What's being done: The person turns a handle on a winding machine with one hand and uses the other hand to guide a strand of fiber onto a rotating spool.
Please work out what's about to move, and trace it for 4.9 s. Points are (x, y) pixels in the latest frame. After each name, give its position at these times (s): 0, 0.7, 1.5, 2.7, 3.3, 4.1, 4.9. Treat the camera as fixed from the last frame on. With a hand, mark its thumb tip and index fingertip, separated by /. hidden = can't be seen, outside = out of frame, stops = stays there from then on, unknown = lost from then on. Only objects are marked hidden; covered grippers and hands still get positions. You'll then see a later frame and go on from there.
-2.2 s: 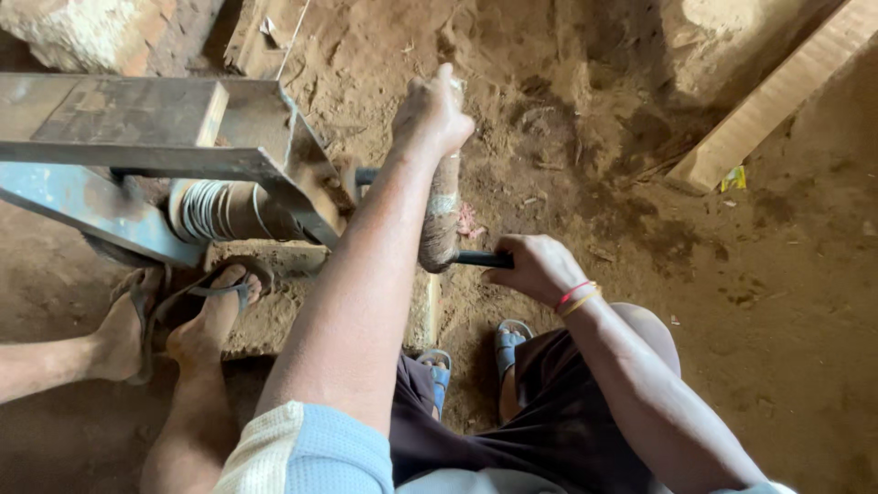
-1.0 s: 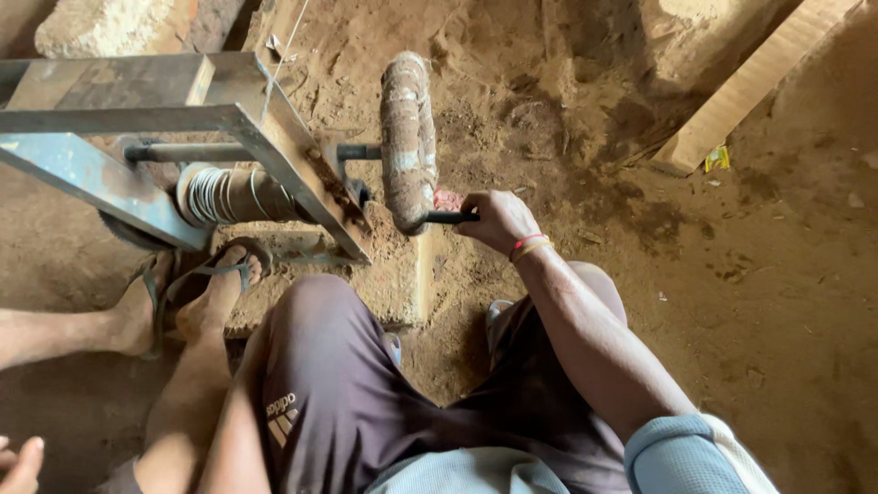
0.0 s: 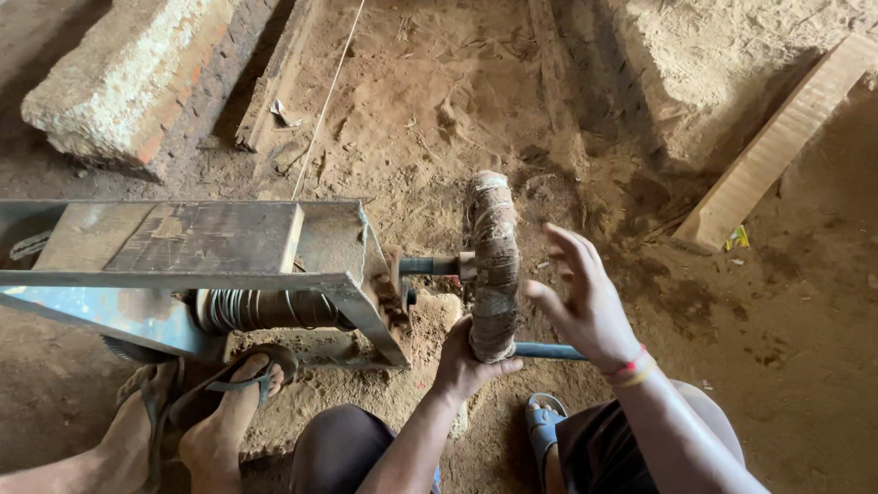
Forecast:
twine-wrapped handwheel with crank handle: (492, 263) (486, 233) (480, 211) (485, 217) stops
left hand: (521, 366)/(502, 327) (512, 319)/(498, 293) (507, 290)/(493, 271) (503, 321)/(461, 266) (503, 319)/(476, 269) (503, 314)/(479, 270) (476, 300)/(485, 254)
right hand: (525, 291)/(551, 230) (466, 191)/(465, 142) (457, 161)/(459, 130) (453, 157)/(454, 130) (459, 156)/(458, 134) (459, 152)/(456, 135) (463, 153)/(458, 145)

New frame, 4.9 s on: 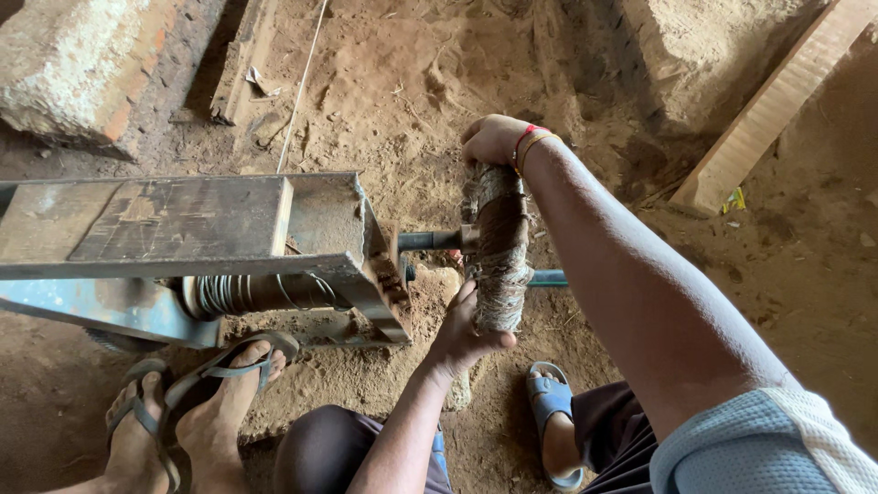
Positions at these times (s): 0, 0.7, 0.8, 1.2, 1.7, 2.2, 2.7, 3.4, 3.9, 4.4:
left hand: (503, 344)/(502, 280) (479, 331)/(466, 262) (480, 329)/(466, 262) (487, 324)/(475, 261) (476, 320)/(470, 264) (477, 319)/(474, 258) (478, 313)/(470, 266) (475, 314)/(470, 265) (482, 316)/(481, 262) (485, 308)/(485, 266)
right hand: (470, 164)/(462, 154) (468, 163)/(459, 152) (469, 163)/(461, 153) (474, 165)/(466, 164) (477, 164)/(471, 166) (462, 162)/(478, 108) (468, 192)/(468, 162) (464, 174)/(464, 151) (466, 162)/(463, 152) (468, 160)/(461, 156)

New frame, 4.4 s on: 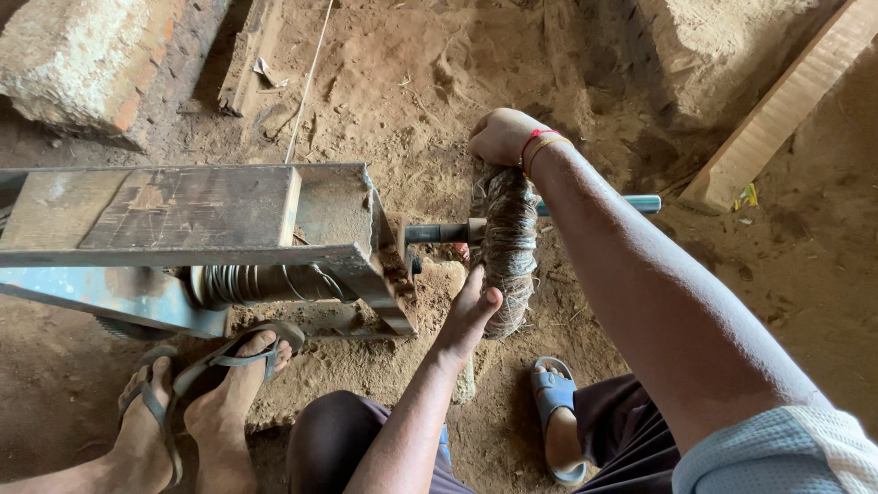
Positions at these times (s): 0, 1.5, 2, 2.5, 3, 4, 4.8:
left hand: (492, 298)/(491, 258) (495, 300)/(483, 259) (495, 291)/(503, 266) (493, 288)/(502, 262) (515, 341)/(515, 287) (523, 322)/(517, 291) (527, 345)/(518, 307)
right hand: (477, 151)/(470, 147) (521, 152)/(540, 153) (546, 145)/(571, 162) (540, 133)/(564, 149) (538, 122)/(560, 137) (535, 114)/(559, 131) (532, 113)/(554, 126)

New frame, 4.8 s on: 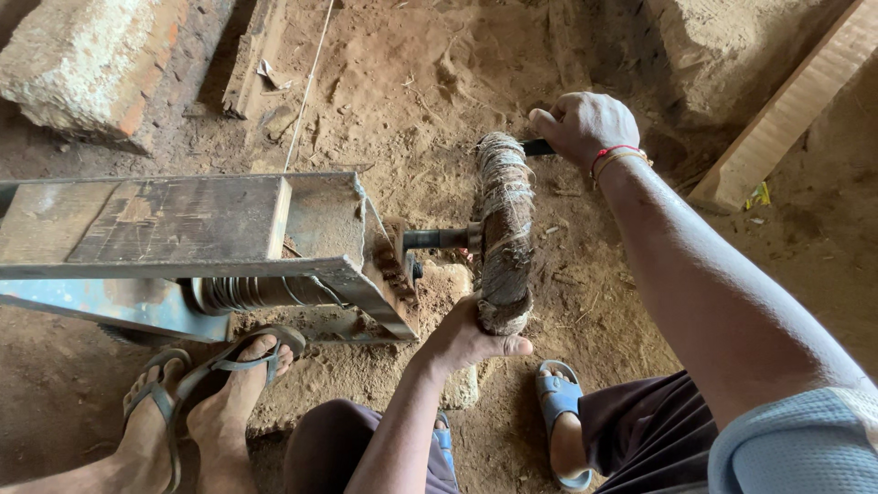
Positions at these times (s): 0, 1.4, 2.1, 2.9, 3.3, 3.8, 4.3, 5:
left hand: (527, 350)/(520, 310) (538, 326)/(524, 285) (541, 325)/(498, 249) (529, 325)/(517, 286) (527, 306)/(515, 280) (528, 290)/(494, 246) (521, 290)/(483, 232) (518, 279)/(501, 236)
right hand: (534, 115)/(557, 128) (531, 122)/(548, 136) (528, 133)/(541, 144) (537, 150)/(545, 156) (541, 198)/(536, 174) (544, 213)/(538, 198) (538, 235)/(534, 221) (538, 241)/(535, 223)

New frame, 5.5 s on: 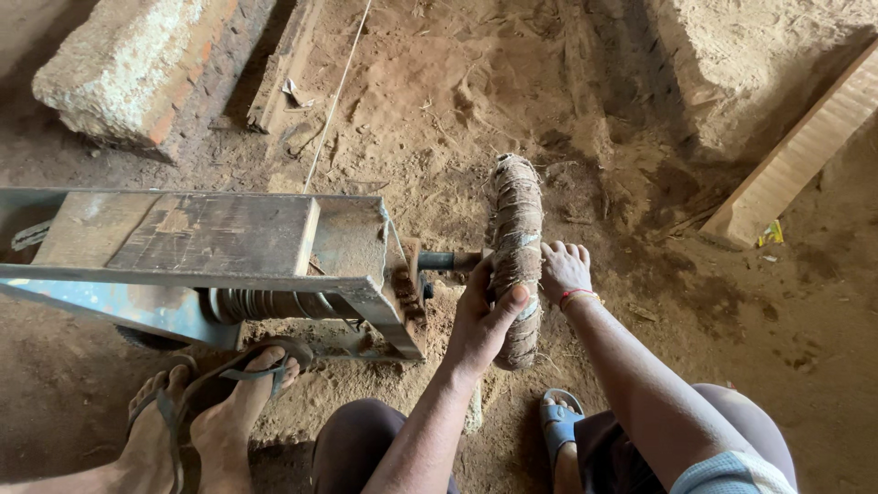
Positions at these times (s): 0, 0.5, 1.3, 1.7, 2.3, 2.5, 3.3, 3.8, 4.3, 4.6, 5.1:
left hand: (522, 294)/(516, 253) (537, 360)/(531, 333) (539, 329)/(520, 294) (541, 313)/(523, 285) (549, 320)/(503, 267) (550, 336)/(492, 281) (552, 313)/(489, 252) (548, 318)/(491, 263) (553, 303)/(491, 237) (552, 293)/(490, 225) (551, 296)/(490, 231)
right hand: (543, 265)/(540, 252) (544, 264)/(541, 251) (547, 282)/(538, 265) (542, 284)/(539, 272) (543, 299)/(539, 280) (542, 298)/(539, 281) (533, 319)/(538, 305) (537, 325)/(542, 313) (534, 332)/(539, 315) (532, 337)/(539, 323) (549, 293)/(545, 276)

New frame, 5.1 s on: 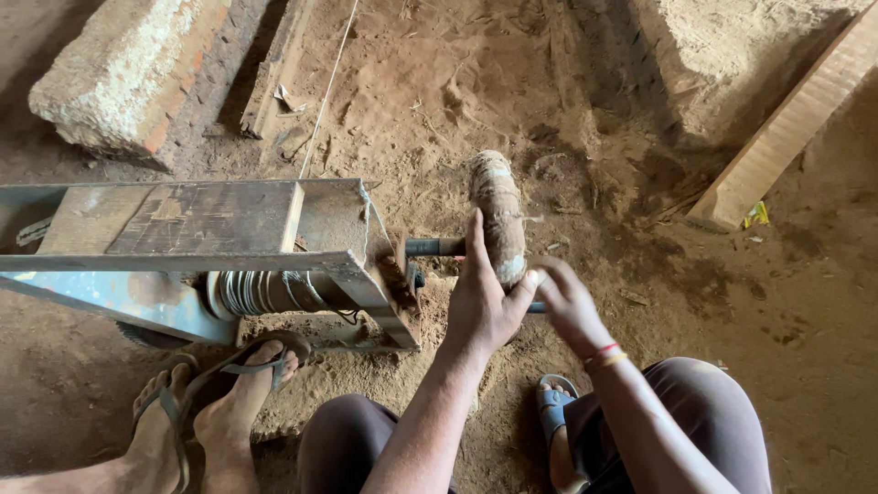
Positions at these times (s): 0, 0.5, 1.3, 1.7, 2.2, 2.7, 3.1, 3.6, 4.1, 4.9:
left hand: (531, 271)/(469, 210) (534, 284)/(496, 237) (499, 289)/(493, 263) (483, 279)/(492, 270) (473, 284)/(485, 279) (485, 291)/(489, 281) (475, 327)/(478, 272) (486, 312)/(486, 269) (487, 302)/(481, 268) (483, 281)/(482, 270)
right hand: (532, 273)/(528, 257) (460, 225)/(468, 171) (471, 221)/(463, 178) (471, 200)/(461, 166) (472, 190)/(462, 166) (470, 178)/(464, 167) (470, 178)/(461, 163) (474, 171)/(475, 178) (472, 158)/(469, 162) (475, 192)/(476, 153)

